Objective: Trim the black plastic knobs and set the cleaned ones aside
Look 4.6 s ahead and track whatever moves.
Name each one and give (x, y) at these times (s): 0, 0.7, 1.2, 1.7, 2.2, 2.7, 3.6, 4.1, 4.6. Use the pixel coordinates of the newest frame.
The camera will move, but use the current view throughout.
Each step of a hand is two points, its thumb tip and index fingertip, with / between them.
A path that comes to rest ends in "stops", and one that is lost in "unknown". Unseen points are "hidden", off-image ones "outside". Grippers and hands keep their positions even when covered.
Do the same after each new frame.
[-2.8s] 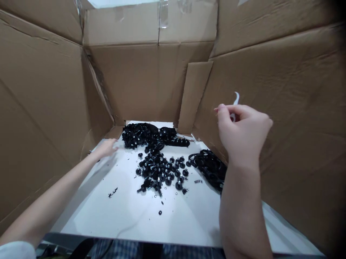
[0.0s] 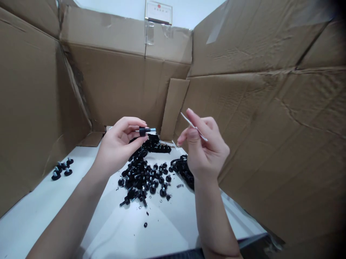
white plastic floss pick: (195, 127) (178, 132) (179, 132) (174, 134) (173, 135) (159, 135) (175, 136) (177, 137) (175, 139)
black knob with threaded metal stud: (144, 132) (151, 134) (151, 134) (157, 140) (151, 139) (151, 147) (148, 133) stops
left hand: (148, 136)/(146, 126) (155, 142)/(150, 132) (157, 141)/(150, 133) (160, 146)/(161, 139) (150, 145)/(154, 135) (147, 151)/(155, 145) (151, 135)/(147, 133) (152, 137)/(147, 135) (155, 139)/(150, 135)
right hand: (189, 128)/(186, 109) (167, 132)/(162, 128) (167, 133)/(163, 128) (165, 133)/(159, 130) (157, 139)/(158, 133) (158, 140)/(161, 136) (168, 134)/(158, 127) (167, 134)/(159, 133) (167, 135)/(158, 133)

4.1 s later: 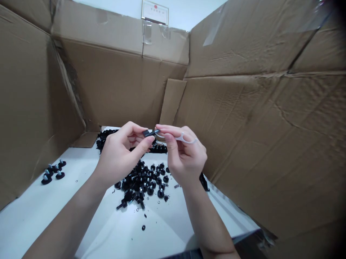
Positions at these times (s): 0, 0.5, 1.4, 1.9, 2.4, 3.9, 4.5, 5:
white plastic floss pick: (178, 138) (176, 140) (174, 138) (172, 136) (195, 127) (166, 131) (211, 114) (174, 131)
black knob with threaded metal stud: (148, 134) (150, 135) (150, 138) (150, 145) (148, 137) (145, 130) (112, 125) (121, 122)
left hand: (152, 138)/(147, 136) (155, 140)/(149, 136) (151, 144)/(152, 134) (150, 153)/(155, 142) (143, 142)/(146, 134) (146, 137)/(144, 130) (113, 133)/(108, 124) (124, 131)/(120, 119)
right hand: (167, 135)/(159, 134) (167, 135)/(159, 134) (158, 142)/(158, 138) (158, 140)/(161, 142) (180, 124)/(184, 125) (156, 133)/(154, 138) (200, 118)/(196, 122) (167, 130)/(168, 138)

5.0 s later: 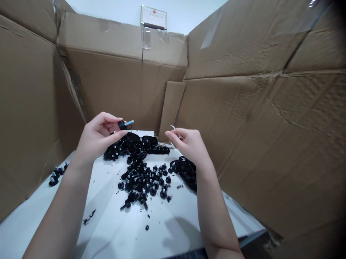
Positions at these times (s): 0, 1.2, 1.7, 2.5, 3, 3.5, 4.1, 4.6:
white plastic floss pick: (174, 132) (165, 128) (169, 132) (167, 129) (170, 127) (200, 125) (208, 127) (202, 126)
black knob with threaded metal stud: (123, 125) (152, 149) (142, 130) (151, 136) (145, 129) (135, 127) (75, 157) hidden
left hand: (126, 133)/(122, 122) (148, 155)/(148, 147) (138, 127)/(145, 130) (148, 134)/(152, 139) (148, 131)/(143, 126) (131, 125)/(141, 122) (83, 160)/(80, 156) (78, 182)/(79, 172)
right hand: (168, 131)/(169, 139) (157, 133)/(156, 139) (155, 136)/(154, 133) (155, 137)/(151, 136) (160, 133)/(155, 133) (193, 130)/(189, 131) (197, 129)/(197, 131) (192, 129)/(190, 131)

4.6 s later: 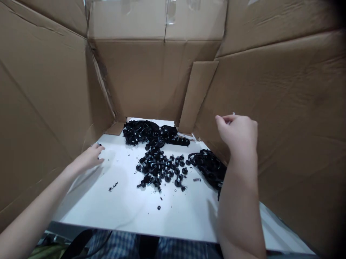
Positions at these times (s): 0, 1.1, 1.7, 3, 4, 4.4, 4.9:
white plastic floss pick: (234, 114) (183, 119) (178, 118) (235, 110) (190, 129) stops
black knob with threaded metal stud: hidden (167, 128) (161, 127) (155, 117) (159, 125) stops
left hand: (106, 159)/(107, 151) (173, 131)/(172, 118) (168, 129)/(163, 126) (149, 112)/(164, 114) (157, 115)/(165, 122) stops
right hand: (219, 118)/(217, 120) (170, 123)/(169, 131) (167, 122)/(165, 127) (213, 116)/(231, 98) (175, 125)/(169, 124) stops

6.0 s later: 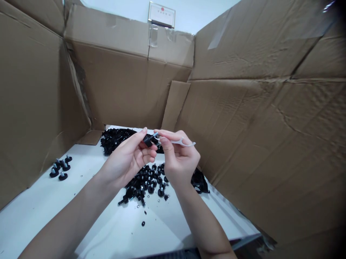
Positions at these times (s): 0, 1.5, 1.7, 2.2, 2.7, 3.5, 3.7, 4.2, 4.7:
white plastic floss pick: (177, 142) (219, 131) (210, 131) (181, 140) (171, 144) (180, 143) (179, 143) (180, 145) (181, 147)
black knob with threaded metal stud: (149, 140) (124, 122) (132, 126) (148, 137) (152, 138) (149, 136) (150, 136) (151, 137) (151, 138)
left hand: (146, 130)/(154, 136) (130, 128)/(123, 115) (137, 132)/(133, 119) (151, 141)/(154, 134) (156, 146)/(157, 133) (155, 141)/(148, 132) (155, 141)/(147, 132) (157, 144)/(149, 134) (156, 144)/(150, 135)
right hand: (163, 137)/(158, 136) (205, 119)/(206, 118) (198, 122)/(198, 121) (171, 134)/(162, 127) (158, 140)/(152, 131) (165, 142)/(162, 139) (164, 143)/(161, 141) (165, 143)/(162, 140) (166, 145)/(162, 144)

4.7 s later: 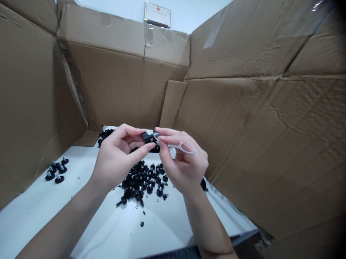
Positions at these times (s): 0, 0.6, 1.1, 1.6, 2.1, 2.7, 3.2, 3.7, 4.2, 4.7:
white plastic floss pick: (177, 146) (176, 144) (175, 147) (177, 147) (180, 150) (181, 147) (176, 149) (176, 132) (201, 130) (163, 136)
black knob with threaded metal stud: (148, 137) (151, 140) (147, 138) (148, 139) (148, 139) (152, 142) (150, 146) (146, 137) (136, 129) (149, 137)
left hand: (152, 143)/(146, 134) (155, 146)/(152, 137) (150, 144)/(147, 133) (152, 145)/(148, 135) (152, 144)/(147, 135) (155, 148)/(152, 140) (151, 153)/(155, 141) (147, 141)/(150, 133) (138, 135)/(134, 124) (152, 144)/(147, 134)
right hand: (162, 144)/(158, 143) (163, 140)/(158, 138) (160, 143)/(156, 142) (162, 144)/(158, 144) (163, 145)/(159, 145) (166, 143)/(160, 143) (159, 146)/(156, 148) (160, 132)/(165, 131) (187, 122)/(189, 123) (152, 141)/(149, 126)

